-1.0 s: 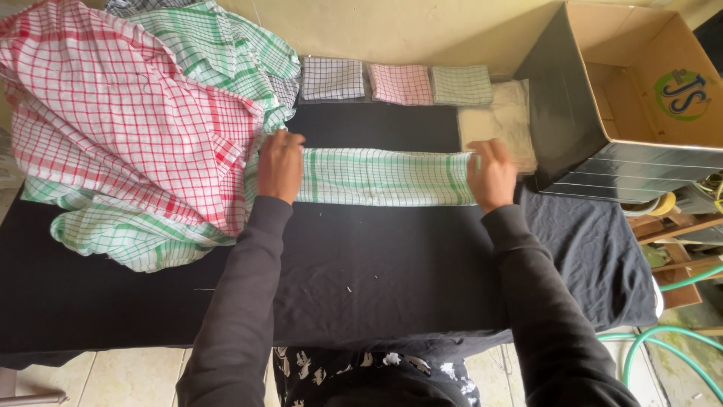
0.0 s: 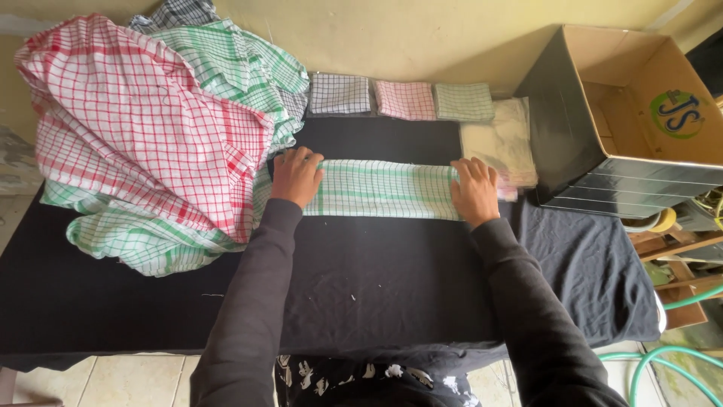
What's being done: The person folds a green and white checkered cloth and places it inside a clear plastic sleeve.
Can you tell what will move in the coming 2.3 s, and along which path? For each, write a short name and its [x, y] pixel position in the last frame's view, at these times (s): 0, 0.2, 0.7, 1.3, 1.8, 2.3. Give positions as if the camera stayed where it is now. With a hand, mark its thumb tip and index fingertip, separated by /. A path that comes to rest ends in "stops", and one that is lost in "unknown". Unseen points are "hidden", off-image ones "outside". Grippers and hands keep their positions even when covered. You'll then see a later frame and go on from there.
left hand: [319, 169]/[319, 158] [319, 166]/[318, 161] [333, 166]/[334, 157] [355, 166]/[351, 165] [324, 161]/[318, 150] [351, 186]/[347, 163]
right hand: [451, 181]/[451, 162] [442, 170]/[442, 162] [437, 167]/[436, 163] [411, 165]/[415, 165] [410, 169]/[409, 156] [417, 196]/[421, 169]

